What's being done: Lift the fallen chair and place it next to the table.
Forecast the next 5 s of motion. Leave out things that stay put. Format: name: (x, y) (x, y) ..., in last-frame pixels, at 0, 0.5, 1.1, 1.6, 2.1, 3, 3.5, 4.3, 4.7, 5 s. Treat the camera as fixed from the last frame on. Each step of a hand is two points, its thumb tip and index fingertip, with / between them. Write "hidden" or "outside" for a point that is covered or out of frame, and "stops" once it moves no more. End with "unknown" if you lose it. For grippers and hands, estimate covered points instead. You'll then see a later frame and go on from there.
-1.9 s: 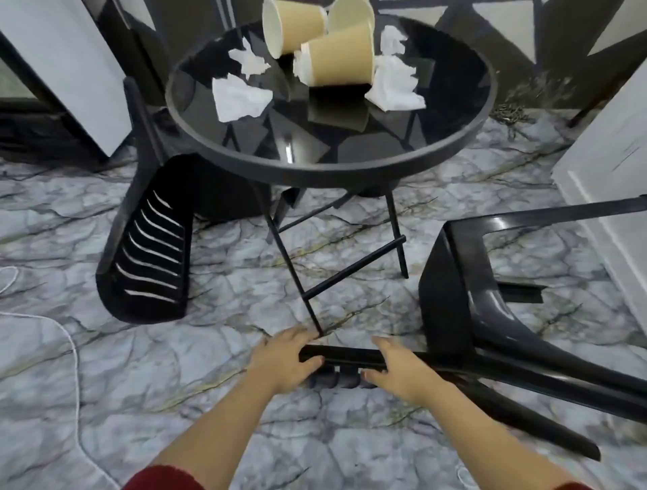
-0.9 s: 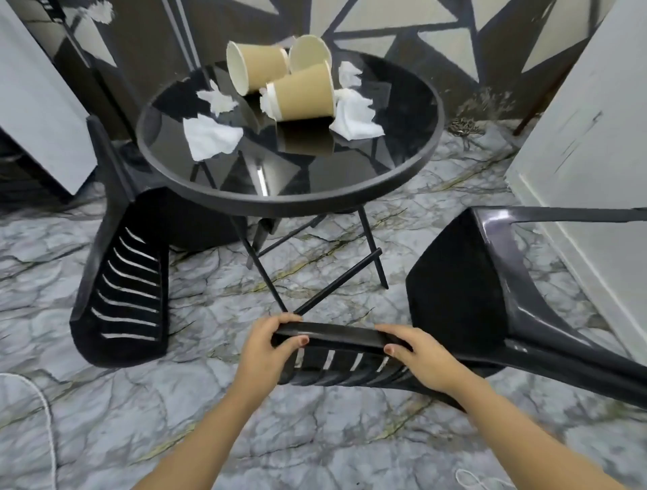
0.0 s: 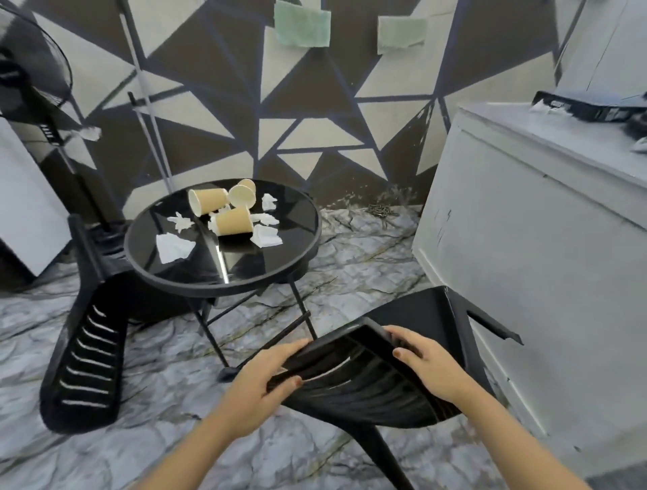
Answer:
black plastic chair: (394, 374) (444, 393) (463, 384) (449, 373) (490, 356) (402, 314) (386, 294) (386, 265) (374, 256) (383, 256)
left hand: (306, 374)/(316, 339) (433, 393)/(430, 340) (364, 373)/(365, 358) (346, 361)/(344, 344) (405, 285)/(384, 276) (327, 265)/(310, 269) (328, 265)/(300, 272) (333, 244)/(306, 248) (351, 240)/(324, 245) (380, 237)/(353, 244)
right hand: (393, 350)/(377, 330) (443, 342)/(456, 312) (530, 351)/(540, 325) (532, 340)/(540, 314) (584, 302)/(610, 291) (464, 233)/(470, 229) (441, 210)/(429, 213) (434, 186)/(416, 191) (391, 186)/(402, 172) (396, 190)/(406, 178)

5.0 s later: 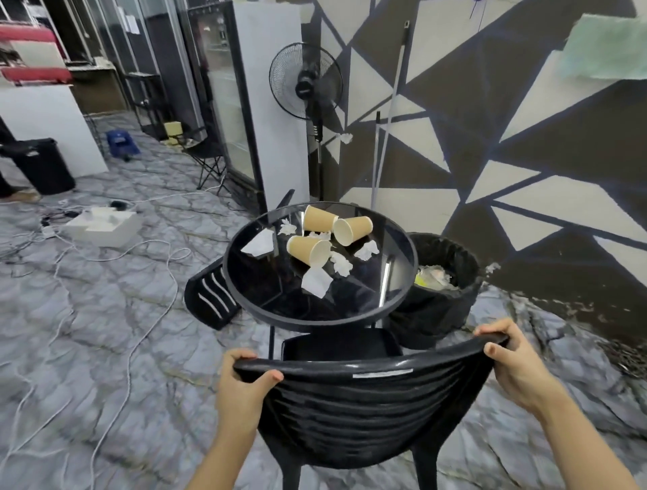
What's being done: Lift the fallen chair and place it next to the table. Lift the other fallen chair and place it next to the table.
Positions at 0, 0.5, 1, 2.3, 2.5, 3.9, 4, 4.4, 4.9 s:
black plastic chair: (354, 412) (365, 433) (357, 434) (362, 448) stops
left hand: (282, 379)/(260, 357) (302, 430)/(274, 404) (276, 412)/(258, 388) outside outside (20, 357)/(19, 347) (19, 342)/(18, 334) (27, 277)/(32, 275) (79, 230)/(86, 229)
right hand: (479, 346)/(489, 340) (501, 380)/(503, 366) (485, 409)/(495, 400) outside outside (55, 353)/(88, 332) (56, 338)/(86, 320) (54, 275)/(82, 263) (98, 232)/(122, 231)

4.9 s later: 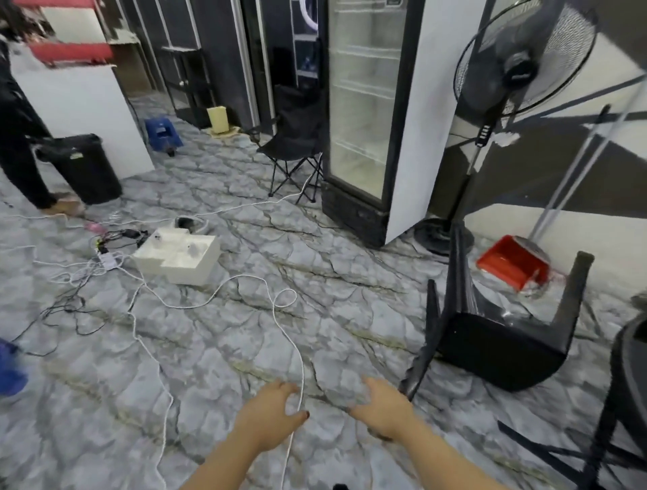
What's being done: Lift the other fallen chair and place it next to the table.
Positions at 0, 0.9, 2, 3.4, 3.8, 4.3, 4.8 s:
black plastic chair: (480, 333) (480, 333) (462, 319) (459, 336) (455, 326) (455, 290) (459, 258)
left hand: (310, 407)/(302, 382) (342, 235)/(345, 231) (435, 280)/(449, 287) (429, 327)/(438, 352) (440, 297)/(446, 316) (447, 233)/(458, 242) (454, 175)/(463, 170)
right hand: (344, 406)/(359, 379) (356, 243)/(378, 246) (430, 297)/(449, 318) (427, 355)/(430, 365) (439, 343)/(446, 367) (456, 227)/(460, 244) (451, 172)/(461, 166)

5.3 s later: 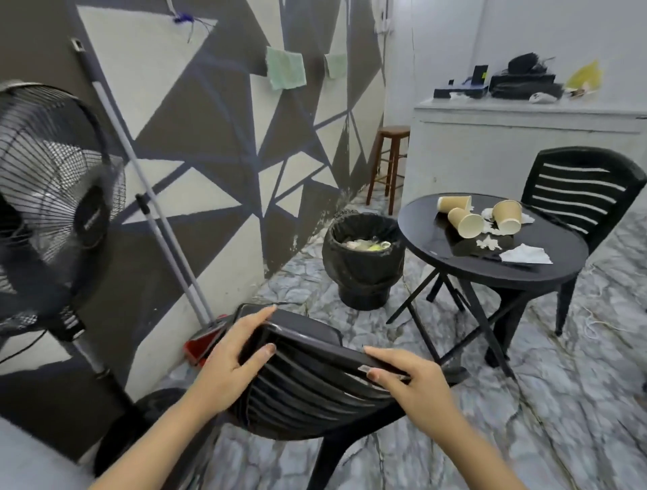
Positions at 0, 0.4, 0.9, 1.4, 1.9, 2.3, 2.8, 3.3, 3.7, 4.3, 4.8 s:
black plastic chair: (303, 384) (220, 410) (222, 389) (217, 374) (231, 374) (315, 388) (423, 335) (465, 265) (436, 237) (419, 242) (398, 250)
left hand: (275, 345)/(277, 305) (196, 365)/(195, 335) (152, 358)/(151, 335) (123, 368)/(114, 358) (140, 359)/(133, 347) (249, 319)/(240, 311) (354, 270)/(347, 263) (404, 234)/(402, 227) (398, 213)/(398, 212) (392, 215)/(391, 212) (358, 235)/(358, 232)
right hand: (367, 371)/(359, 348) (284, 377)/(273, 351) (310, 369)/(305, 357) (291, 312)/(296, 302) (311, 317)/(314, 307) (412, 334)/(423, 329) (528, 311)/(534, 312) (567, 253)/(566, 260) (518, 250)/(531, 258) (491, 267)/(508, 276) (450, 272)/(467, 279)

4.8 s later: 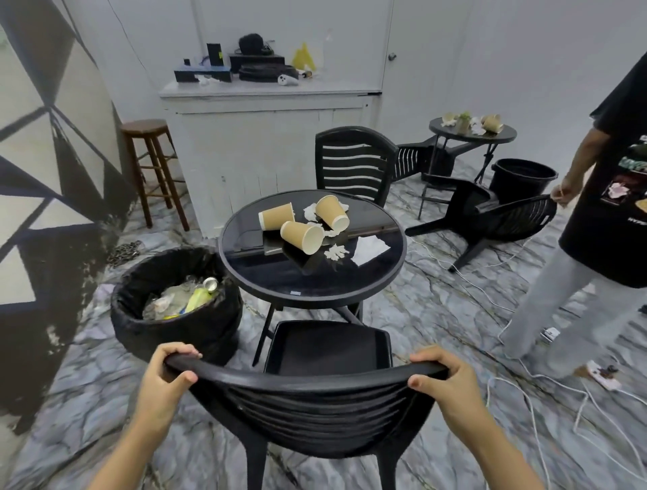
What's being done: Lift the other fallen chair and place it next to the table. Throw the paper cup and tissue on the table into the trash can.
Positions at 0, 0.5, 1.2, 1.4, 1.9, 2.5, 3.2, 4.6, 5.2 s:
black plastic chair: (318, 406) (351, 461) (273, 450) (253, 443) (254, 423) (241, 415) (355, 367) stops
left hand: (203, 372)/(194, 353) (252, 411)/(235, 376) (170, 398)/(172, 370) (176, 410)/(161, 381) (173, 368)/(169, 342) (165, 361)/(163, 330) (102, 379)/(102, 357) (51, 333)/(48, 325) (104, 279)/(113, 273)
right hand: (411, 395)/(410, 368) (451, 440)/(455, 413) (375, 463)/(389, 427) (373, 429)/(381, 393) (354, 427)/(370, 396) (338, 420)/(359, 389) (132, 372)/(118, 348) (88, 326)/(105, 306) (131, 277)/(153, 266)

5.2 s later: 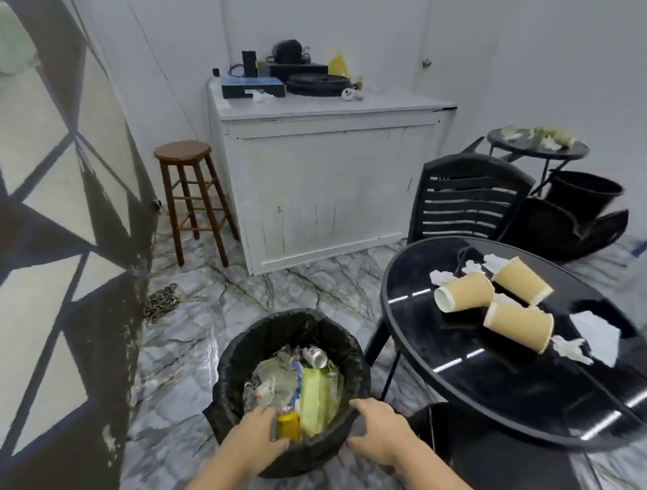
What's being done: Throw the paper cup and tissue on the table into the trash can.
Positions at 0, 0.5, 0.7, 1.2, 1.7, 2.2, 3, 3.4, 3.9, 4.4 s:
brown paper cup: (464, 293) (464, 293) (464, 293) (474, 287) (478, 292) (468, 286) (309, 293) (266, 335) (271, 378) (274, 347)
brown paper cup: (519, 324) (519, 324) (519, 324) (507, 316) (504, 319) (509, 300) (351, 288) (307, 330) (299, 375) (273, 384)
left hand: (293, 436)/(285, 411) (379, 330)/(372, 311) (418, 309)/(413, 287) (485, 288)/(483, 264) (489, 303)/(499, 267) (474, 295)/(479, 255) (322, 300)/(295, 264) (277, 341)/(253, 307) (283, 383)/(256, 357) (287, 341)/(265, 319)
right hand: (347, 437)/(348, 398) (420, 346)/(421, 319) (461, 327)/(465, 301) (510, 315)/(520, 291) (501, 326)/(504, 294) (497, 300)/(518, 280) (342, 294)/(350, 270) (297, 335)/(312, 314) (291, 377)/(308, 360) (308, 331)/(325, 307)

